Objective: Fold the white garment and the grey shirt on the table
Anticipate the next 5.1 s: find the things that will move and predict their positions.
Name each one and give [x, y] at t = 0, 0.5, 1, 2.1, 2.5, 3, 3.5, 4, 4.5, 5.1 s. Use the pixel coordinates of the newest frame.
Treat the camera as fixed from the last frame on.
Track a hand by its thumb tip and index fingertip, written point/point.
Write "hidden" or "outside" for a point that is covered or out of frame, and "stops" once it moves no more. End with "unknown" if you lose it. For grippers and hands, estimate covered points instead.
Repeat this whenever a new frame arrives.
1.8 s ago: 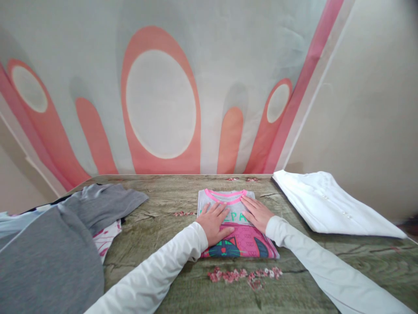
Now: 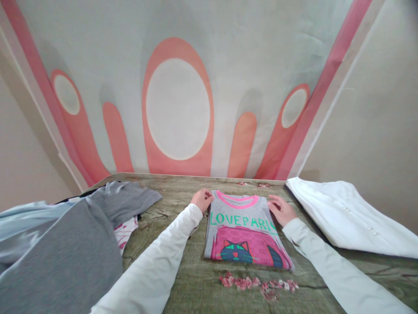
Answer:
left hand: [213, 198]/[211, 198] [214, 202]/[215, 200] [215, 199]/[215, 196] [219, 204]/[219, 198] [217, 206]/[210, 193] [219, 205]/[220, 198] [217, 204]/[218, 196] [214, 204]/[212, 194] [241, 233]/[239, 213] [243, 233]/[240, 214]
right hand: [268, 203]/[268, 197] [264, 205]/[266, 195] [263, 205]/[264, 195] [265, 205]/[264, 196] [262, 207]/[262, 199] [263, 209]/[258, 202] [262, 210]/[256, 197] [261, 212]/[257, 198] [263, 208]/[259, 197] [269, 206]/[266, 201]

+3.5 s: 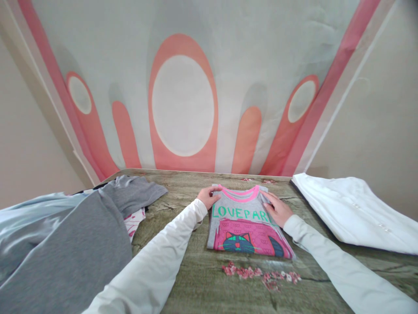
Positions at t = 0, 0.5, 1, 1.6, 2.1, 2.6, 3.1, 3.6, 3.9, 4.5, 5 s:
left hand: [221, 197]/[222, 190] [218, 198]/[216, 188] [244, 225]/[242, 206] [246, 225]/[243, 208] [270, 258]/[269, 227] [270, 260]/[269, 228] [243, 219]/[242, 205] [217, 198]/[217, 188] [213, 193]/[216, 189] [249, 228]/[248, 210] [247, 225]/[247, 208]
right hand: [266, 204]/[260, 191] [265, 206]/[261, 193] [267, 203]/[264, 192] [273, 200]/[271, 196] [269, 198]/[271, 203] [269, 199]/[272, 193] [259, 207]/[260, 194] [258, 204]/[257, 191] [261, 202]/[260, 190] [264, 212]/[264, 199] [256, 249]/[248, 220]

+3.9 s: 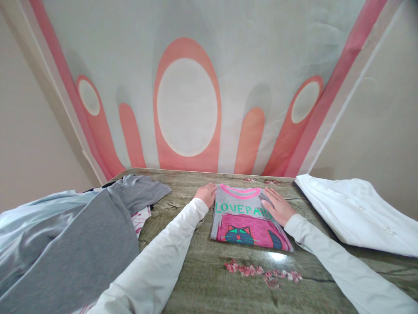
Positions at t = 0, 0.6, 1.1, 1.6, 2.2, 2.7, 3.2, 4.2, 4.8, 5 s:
grey shirt with pink cat print: [247, 216] [247, 214] [246, 211] [237, 203] stops
left hand: [216, 192]/[219, 189] [251, 227]/[250, 210] [249, 224]/[249, 207] [254, 230]/[256, 216] [255, 229]/[260, 212] [257, 235]/[263, 220] stops
right hand: [263, 202]/[262, 190] [266, 212]/[267, 199] [258, 247]/[250, 219] [283, 238]/[274, 225] [284, 228]/[278, 226] [278, 223]/[271, 215] [277, 222]/[273, 206] [273, 220]/[273, 211] [265, 237]/[260, 215] [267, 237]/[264, 215]

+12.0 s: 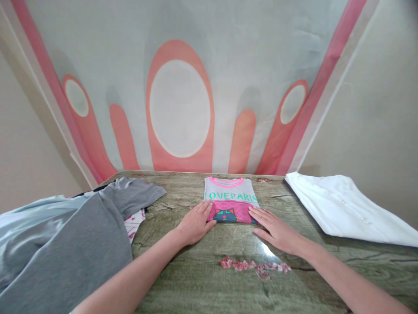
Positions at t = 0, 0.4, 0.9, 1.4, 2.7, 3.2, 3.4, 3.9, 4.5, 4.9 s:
grey shirt with pink cat print: [231, 201] [231, 201] [237, 211] [238, 210] [241, 219] [246, 217] [251, 215] [338, 190] [371, 195] [375, 193]
left hand: [216, 222]/[216, 204] [218, 223]/[220, 218] [230, 238]/[236, 232] unknown
right hand: [257, 232]/[249, 212] [270, 224]/[255, 217] [275, 222]/[267, 222] [266, 215]/[262, 206] [267, 213]/[274, 213] [266, 206]/[268, 210] [270, 204]/[268, 205] [351, 191]/[342, 188] [396, 209]/[394, 209] [400, 214]/[397, 216]

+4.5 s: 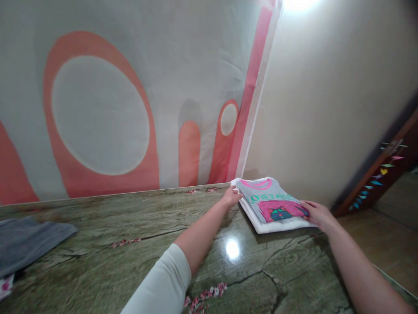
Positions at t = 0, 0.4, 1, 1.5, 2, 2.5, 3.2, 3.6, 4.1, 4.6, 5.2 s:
grey shirt with pink cat print: [272, 201] [269, 204] [184, 266] stops
plain grey shirt: [26, 242] [26, 242] [26, 242] [26, 242] hidden hidden hidden outside [138, 274] outside outside
left hand: [246, 193]/[238, 185] [261, 235]/[267, 223] [190, 276]/[202, 253] [75, 261]/[71, 251] outside [22, 264]/[53, 234] [85, 293]/[93, 275] [137, 234]/[140, 245] [131, 229]/[132, 219] [108, 241]/[120, 230] [117, 267]/[125, 242]
right hand: [298, 202]/[298, 202] [301, 206]/[300, 207] [270, 206]/[270, 202] [195, 248]/[194, 234] [191, 250]/[188, 237] [189, 250]/[187, 236] [188, 250]/[183, 239] [186, 258]/[174, 256] [203, 227]/[197, 225] outside [196, 230]/[193, 220]

